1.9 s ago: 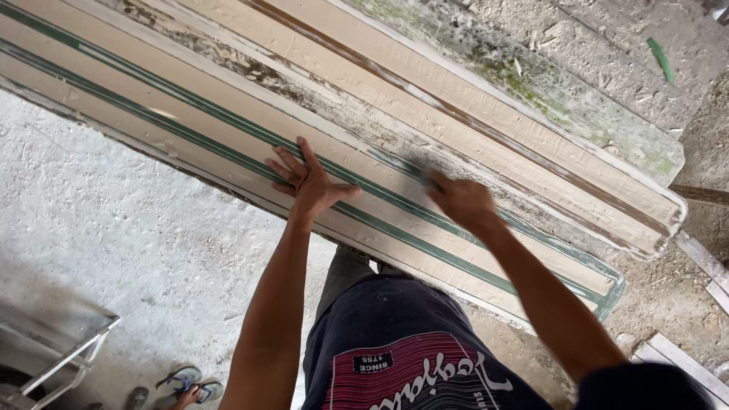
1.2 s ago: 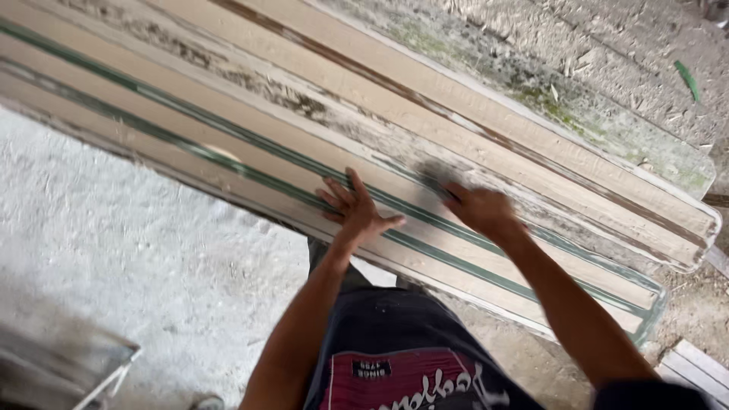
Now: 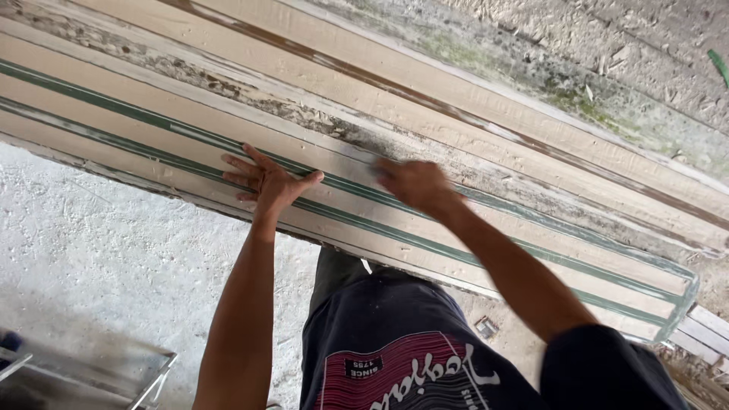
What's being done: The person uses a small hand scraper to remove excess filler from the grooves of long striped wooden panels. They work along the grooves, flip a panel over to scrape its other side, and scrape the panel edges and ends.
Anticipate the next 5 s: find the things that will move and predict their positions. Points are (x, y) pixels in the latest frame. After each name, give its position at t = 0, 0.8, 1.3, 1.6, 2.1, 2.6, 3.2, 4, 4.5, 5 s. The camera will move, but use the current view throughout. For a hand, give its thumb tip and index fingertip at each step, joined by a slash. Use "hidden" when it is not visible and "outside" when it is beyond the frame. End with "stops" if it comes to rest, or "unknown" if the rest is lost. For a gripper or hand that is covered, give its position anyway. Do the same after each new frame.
small red-handled hand scraper: (387, 172) (448, 193) (432, 183) (343, 144) (344, 138) (383, 163) (365, 164) (247, 100) (294, 135) (299, 133)
left hand: (316, 182)/(251, 140) (321, 174)/(240, 154) (320, 174)/(247, 152) (307, 193)/(252, 147) (323, 181)/(253, 145) (332, 180)/(262, 160) (344, 177)/(274, 156) (251, 146)/(168, 110) (258, 147)/(176, 117) (262, 149)/(185, 118)
right hand: (378, 178)/(376, 162) (438, 198)/(439, 182) (418, 190)/(420, 173) (347, 164)/(341, 159) (343, 155)/(335, 146) (377, 181)/(376, 162) (356, 172)/(363, 155) (244, 111)/(256, 98) (288, 146)/(295, 130) (287, 143)/(296, 126)

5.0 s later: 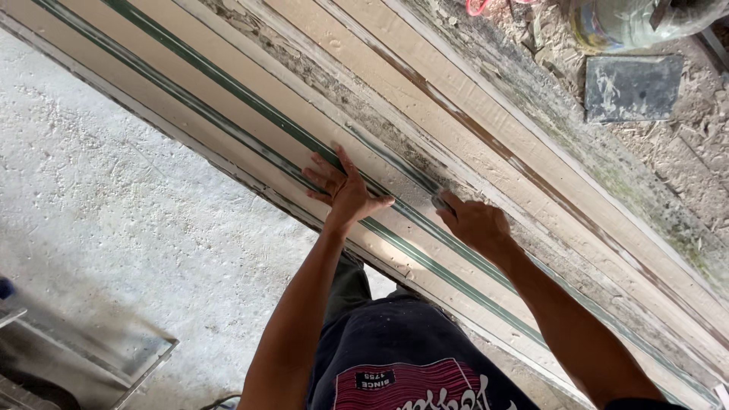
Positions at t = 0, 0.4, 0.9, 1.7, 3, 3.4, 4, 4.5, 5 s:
small red-handled hand scraper: (444, 202) (377, 134) (335, 112) (429, 175) (461, 213) (631, 342) (483, 225) (463, 201) (507, 314)
left hand: (395, 200)/(333, 152) (398, 197)/(332, 149) (398, 200)/(334, 152) (385, 196)/(320, 147) (424, 233)/(396, 173) (433, 237)/(397, 173) (431, 236)/(398, 175) (442, 237)/(412, 182) (393, 232)/(353, 191)
right hand: (435, 209)/(438, 191) (371, 149)/(377, 134) (331, 122)/(340, 108) (425, 187)/(428, 167) (465, 225)/(461, 202) (622, 335)/(621, 323) (480, 238)/(481, 219) (465, 217)/(459, 203) (503, 322)/(502, 311)

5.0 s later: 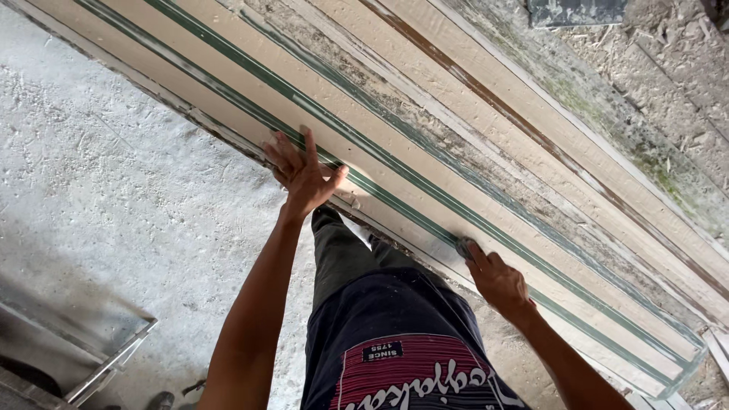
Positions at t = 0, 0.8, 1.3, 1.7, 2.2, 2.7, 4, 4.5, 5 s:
small red-handled hand scraper: (468, 251) (527, 291) (446, 246) (596, 351) (527, 323) (628, 388) (523, 312) (533, 308) (533, 306)
left hand: (348, 172)/(304, 132) (327, 171)/(288, 142) (419, 212)/(388, 174) (424, 222)/(400, 185) (461, 291)/(455, 272) (530, 313)/(525, 285) (497, 310)/(507, 279) (489, 306)/(499, 276) (480, 293)/(479, 254)
right hand: (464, 260)/(463, 249) (526, 304)/(527, 292) (447, 260)/(446, 237) (591, 357)/(590, 338) (522, 335)/(530, 315) (626, 395)/(613, 370) (530, 327)/(527, 312) (533, 318)/(531, 297) (531, 319)/(532, 297)

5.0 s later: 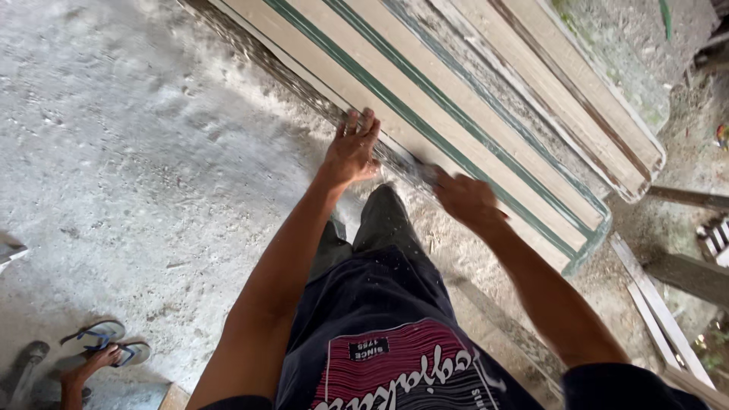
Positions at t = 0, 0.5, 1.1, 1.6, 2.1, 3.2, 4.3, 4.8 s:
small red-handled hand scraper: (435, 178) (457, 199) (414, 166) (394, 155) (326, 103) (202, 3) (255, 46) outside
left hand: (379, 165)/(377, 117) (375, 158)/(377, 122) (314, 113)/(313, 71) (298, 112)/(300, 67) (257, 90)/(253, 41) (163, 19)/outside (151, 6)/outside outside
right hand: (432, 190)/(436, 170) (449, 209)/(449, 190) (409, 175)/(411, 155) (392, 167)/(387, 139) (328, 120)/(328, 99) (206, 21)/outside (250, 61)/(258, 34) (184, 1)/outside

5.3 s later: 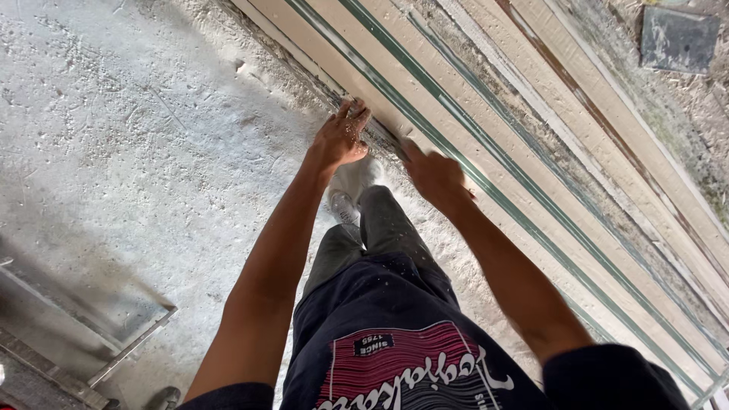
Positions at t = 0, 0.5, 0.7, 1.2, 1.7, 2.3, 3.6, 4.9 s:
small red-handled hand scraper: (408, 151) (364, 116) (423, 171) (328, 99) (322, 88) (281, 48) (249, 18) outside
left hand: (370, 150)/(371, 106) (348, 131)/(355, 98) (337, 113)/(341, 75) (294, 84)/(292, 40) (263, 35)/(258, 52) (260, 36)/(264, 49) (218, 15)/outside outside
right hand: (406, 165)/(409, 141) (372, 131)/(371, 114) (416, 181)/(418, 156) (334, 119)/(333, 93) (331, 110)/(326, 79) (287, 65)/(286, 40) (251, 32)/(255, 16) outside

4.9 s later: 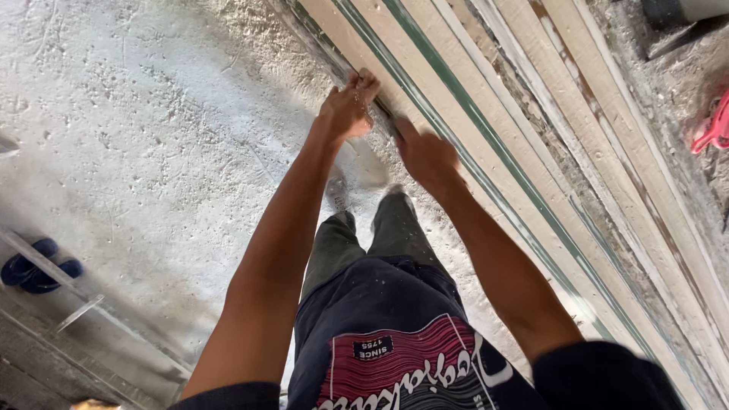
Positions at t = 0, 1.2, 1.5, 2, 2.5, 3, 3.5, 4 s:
small red-handled hand scraper: (402, 132) (365, 106) (361, 95) (360, 104) (367, 106) (374, 125) (413, 168) (375, 187)
left hand: (353, 117)/(382, 78) (345, 51)/(353, 30) (337, 43)/(344, 25) (325, 42)/(328, 28) (322, 46)/(331, 35) (313, 39)/(322, 25) (305, 47)/(309, 22) (288, 49)/(303, 23)
right hand: (398, 140)/(401, 125) (366, 126)/(369, 98) (358, 113)/(364, 83) (357, 118)/(357, 101) (359, 117)/(367, 94) (367, 134)/(373, 118) (424, 191)/(421, 160) (381, 174)/(398, 170)

